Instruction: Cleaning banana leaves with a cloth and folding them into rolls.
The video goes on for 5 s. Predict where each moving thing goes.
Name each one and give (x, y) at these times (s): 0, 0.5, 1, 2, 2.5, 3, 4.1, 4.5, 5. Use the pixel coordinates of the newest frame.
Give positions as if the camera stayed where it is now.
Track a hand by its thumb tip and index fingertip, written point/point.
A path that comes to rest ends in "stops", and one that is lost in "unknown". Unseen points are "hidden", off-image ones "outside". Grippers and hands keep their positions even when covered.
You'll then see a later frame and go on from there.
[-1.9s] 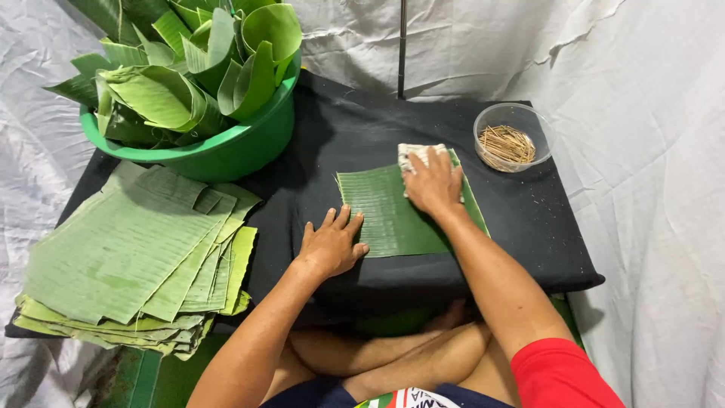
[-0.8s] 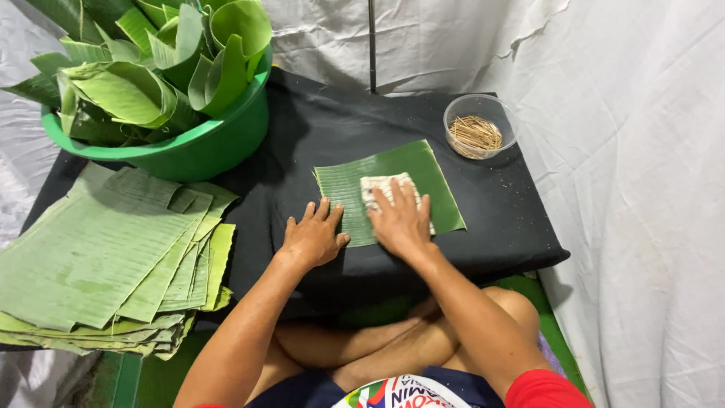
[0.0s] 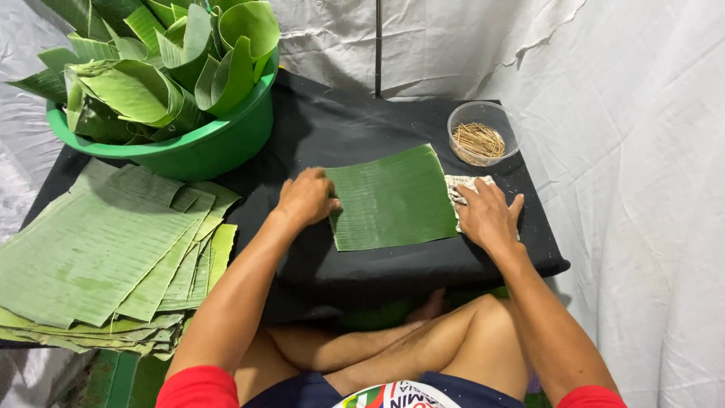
green banana leaf sheet: (389, 202) (393, 201) (390, 203) (372, 159) (382, 191) stops
white checkered cloth: (473, 201) (485, 205) (485, 205) (485, 205) (475, 197) (413, 190) (397, 190) (369, 177) (397, 176)
left hand: (337, 206)/(333, 195) (337, 190)/(325, 155) (332, 174)/(326, 157) (311, 207)/(322, 207) (329, 225)/(333, 220) (331, 227)/(332, 200) (328, 234)/(330, 202) stops
right hand: (462, 206)/(459, 188) (478, 208)/(466, 188) (475, 210)/(466, 192) (447, 196)/(440, 192) (463, 212)/(477, 187) (423, 201)/(424, 185) (384, 206)/(390, 185) (358, 193)/(362, 174) (381, 188)/(388, 171)

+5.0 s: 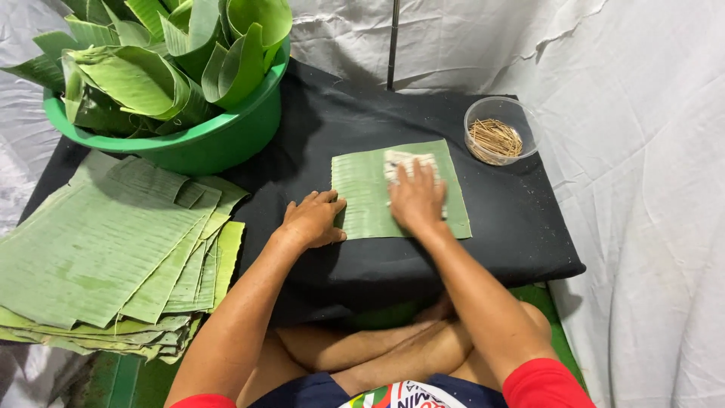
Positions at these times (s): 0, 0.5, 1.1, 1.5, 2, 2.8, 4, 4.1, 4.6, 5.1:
green banana leaf sheet: (399, 192) (399, 192) (399, 192) (399, 192) (395, 192) (395, 187) (391, 202) (388, 204) (388, 215) (384, 216)
white checkered cloth: (411, 176) (403, 157) (484, 199) (502, 213) stops
left hand: (342, 237)/(344, 203) (341, 235)/(344, 202) (347, 226)/(342, 201) (355, 205)/(341, 184) (351, 173)/(326, 163) (339, 174)/(315, 171) (362, 211)/(360, 187) (376, 216)/(373, 193) (381, 204)/(378, 189) (366, 194)/(383, 147)
right hand: (394, 187)/(402, 169) (391, 168)/(395, 148) (476, 212)/(476, 190) (458, 221)/(448, 208) (458, 217)/(450, 213) (455, 221)/(446, 211) (432, 198)/(433, 177) (433, 203)/(433, 175) (436, 211)/(413, 193) (419, 213)/(404, 205)

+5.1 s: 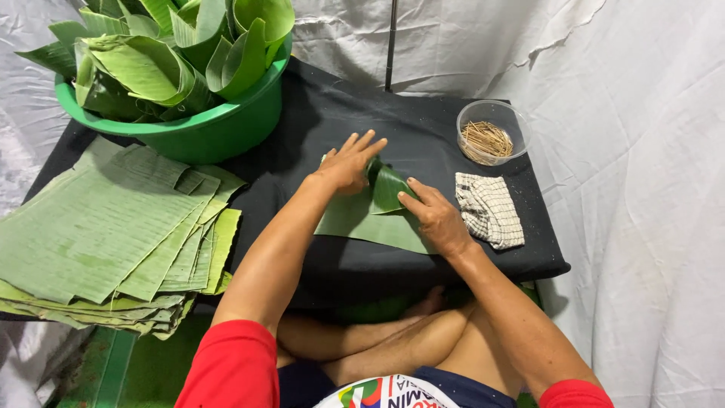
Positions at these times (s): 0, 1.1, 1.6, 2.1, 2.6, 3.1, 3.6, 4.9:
green banana leaf sheet: (379, 206) (373, 201) (376, 198) (383, 197) (384, 210) (382, 229) (381, 234) (406, 243)
left hand: (362, 185)/(381, 140) (375, 175)/(375, 171) (369, 179)/(373, 167) (374, 180)/(383, 169) (349, 182)/(365, 165) (348, 187)/(357, 184) (352, 195)/(364, 186) (373, 253)/(388, 239)
right hand: (413, 204)/(399, 194) (402, 199)/(411, 183) (410, 198)/(416, 181) (421, 184)/(422, 178) (446, 200)/(446, 204) (428, 237)/(421, 247) (428, 234)/(419, 242) (438, 207)/(432, 192)

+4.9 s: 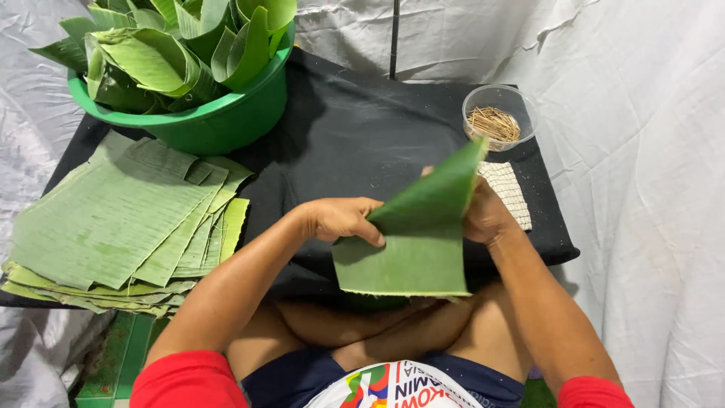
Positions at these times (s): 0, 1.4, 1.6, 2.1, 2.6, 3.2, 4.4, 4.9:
green banana leaf sheet: (413, 232) (397, 167) (384, 169) (372, 161) (377, 164) (393, 176) (372, 162) (361, 157)
left hand: (381, 242)/(395, 229) (394, 221)/(389, 187) (385, 203)/(375, 178) (381, 193)/(367, 173) (384, 198)/(369, 177) (395, 211)/(389, 192) (380, 198)/(366, 177) (392, 193)/(380, 179)
right hand: (444, 195)/(438, 181) (430, 186)/(420, 155) (413, 182)/(424, 160) (405, 206)/(435, 167) (410, 197)/(429, 172) (422, 179)/(424, 181) (398, 205)/(417, 178) (398, 219)/(390, 182)

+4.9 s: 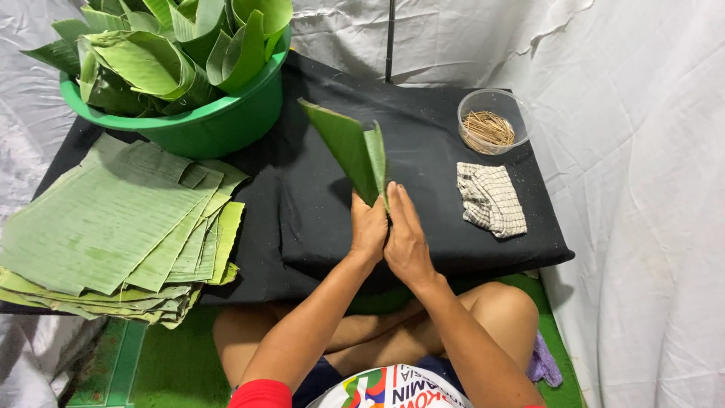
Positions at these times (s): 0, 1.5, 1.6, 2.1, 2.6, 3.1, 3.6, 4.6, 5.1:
green banana leaf sheet: (358, 159) (381, 174) (386, 174) (379, 176) (376, 172) (392, 163) (387, 186) (380, 204) (379, 210)
left hand: (390, 195)/(378, 180) (394, 206)/(388, 196) (401, 208)/(396, 200) (387, 194)/(380, 187) (389, 197)/(380, 191) (408, 219)/(409, 193) (365, 179)/(353, 106) (368, 203)/(378, 151) (369, 236)/(380, 163)
right hand: (395, 221)/(388, 183) (412, 192)/(419, 175) (416, 191)/(419, 171) (450, 197)/(415, 192) (411, 200)/(402, 178) (376, 211)/(407, 174) (395, 232)/(405, 187) (376, 252)/(395, 181) (385, 243)/(394, 210)

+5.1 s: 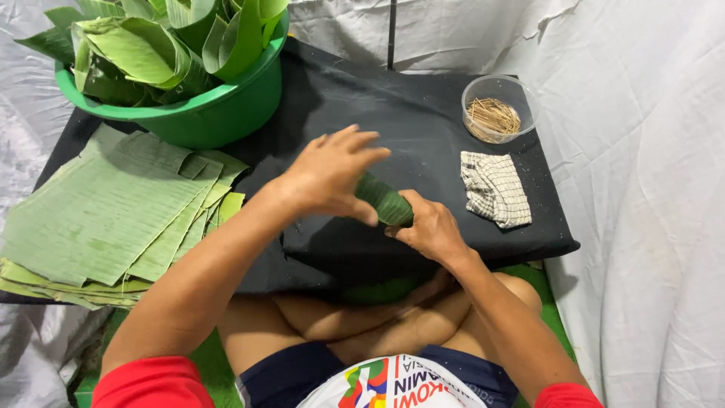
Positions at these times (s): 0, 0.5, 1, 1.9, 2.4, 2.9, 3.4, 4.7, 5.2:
green banana leaf sheet: (382, 201) (388, 214) (390, 196) (371, 201) (381, 189) (388, 180) (392, 155) (387, 171) (390, 169)
left hand: (372, 227)/(383, 153) (370, 238)/(373, 201) (367, 195)/(382, 147) (365, 171)/(368, 141) (378, 186)/(368, 137) (386, 186)/(374, 128) (414, 183)/(387, 147) (391, 155)/(373, 96) (400, 154)/(379, 107)
right hand: (388, 235)/(398, 201) (389, 244)/(391, 210) (388, 234)/(395, 208) (386, 249)/(394, 182) (382, 236)/(404, 172) (373, 233)/(402, 168) (378, 208)/(392, 171) (382, 228)/(411, 168) (390, 219)/(421, 157)

